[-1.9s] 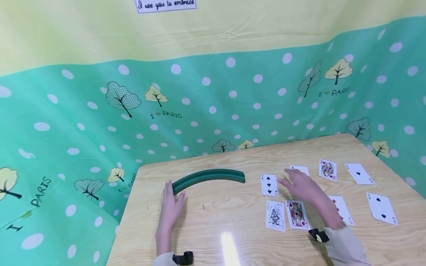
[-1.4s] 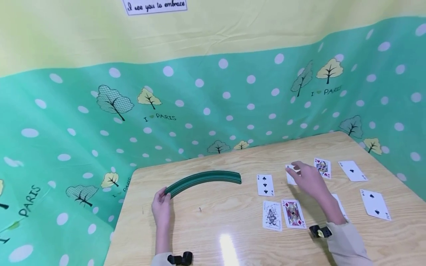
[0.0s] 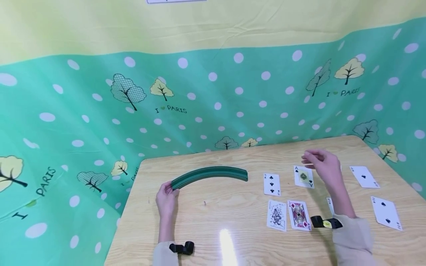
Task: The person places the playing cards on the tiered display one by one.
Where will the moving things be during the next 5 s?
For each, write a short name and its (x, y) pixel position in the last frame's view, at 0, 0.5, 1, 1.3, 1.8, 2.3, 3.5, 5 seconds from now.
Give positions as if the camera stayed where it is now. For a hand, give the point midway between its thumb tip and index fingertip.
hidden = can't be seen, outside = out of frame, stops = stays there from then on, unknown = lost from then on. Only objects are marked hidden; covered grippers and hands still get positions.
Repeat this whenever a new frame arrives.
three of clubs playing card: (272, 184) (272, 184) (272, 184) (272, 183) (273, 183) (273, 181) (270, 155) (234, 152)
right hand: (305, 153) (285, 165) (276, 181) (273, 182) (274, 184) (275, 174) (280, 148) (243, 146)

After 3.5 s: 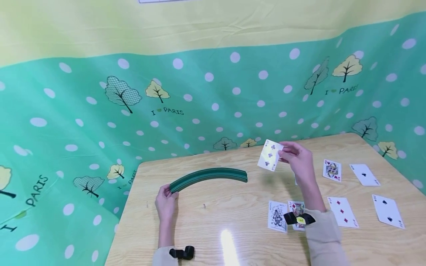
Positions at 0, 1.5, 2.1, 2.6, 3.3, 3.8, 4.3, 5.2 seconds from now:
three of clubs playing card: (270, 155) (233, 154) (222, 159) (215, 162) (202, 163) (194, 165) (187, 168) (178, 171)
right hand: (279, 148) (242, 147) (228, 151) (220, 154) (204, 153) (196, 156) (187, 159) (176, 162)

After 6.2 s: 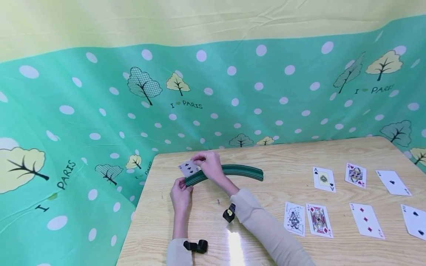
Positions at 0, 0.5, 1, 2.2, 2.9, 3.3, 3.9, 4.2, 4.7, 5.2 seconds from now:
right hand: (189, 161) (191, 163) (200, 162) (278, 163) (300, 158) (310, 159) (321, 159) (325, 160) (327, 162) (329, 165)

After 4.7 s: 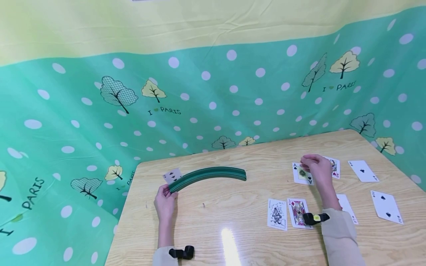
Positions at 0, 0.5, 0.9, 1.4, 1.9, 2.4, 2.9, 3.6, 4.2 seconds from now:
ace of spades playing card: (302, 174) (302, 174) (302, 174) (302, 174) (304, 173) (301, 173) (301, 173) (299, 168) (298, 163)
right hand: (303, 158) (305, 160) (305, 162) (306, 164) (308, 166) (305, 171) (304, 174) (301, 169) (301, 161)

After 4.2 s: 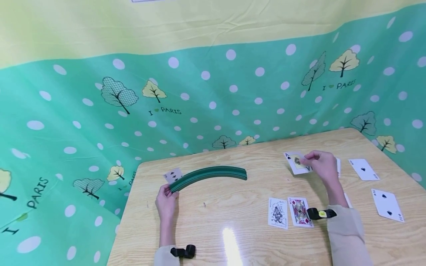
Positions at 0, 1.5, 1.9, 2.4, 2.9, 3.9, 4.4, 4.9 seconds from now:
ace of spades playing card: (298, 162) (245, 146) (224, 151) (207, 162) (203, 163) (194, 165) stops
right hand: (302, 159) (250, 144) (229, 150) (212, 160) (207, 160) (198, 162) stops

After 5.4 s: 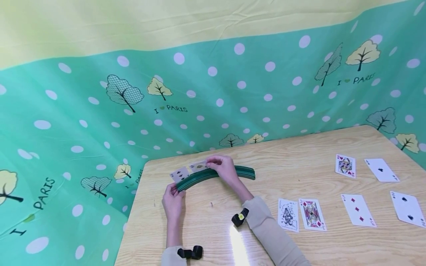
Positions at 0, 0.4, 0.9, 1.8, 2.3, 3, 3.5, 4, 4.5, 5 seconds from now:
right hand: (203, 164) (203, 165) (206, 160) (256, 149) (303, 147) (351, 144) (366, 147) (386, 153) (390, 155) unknown

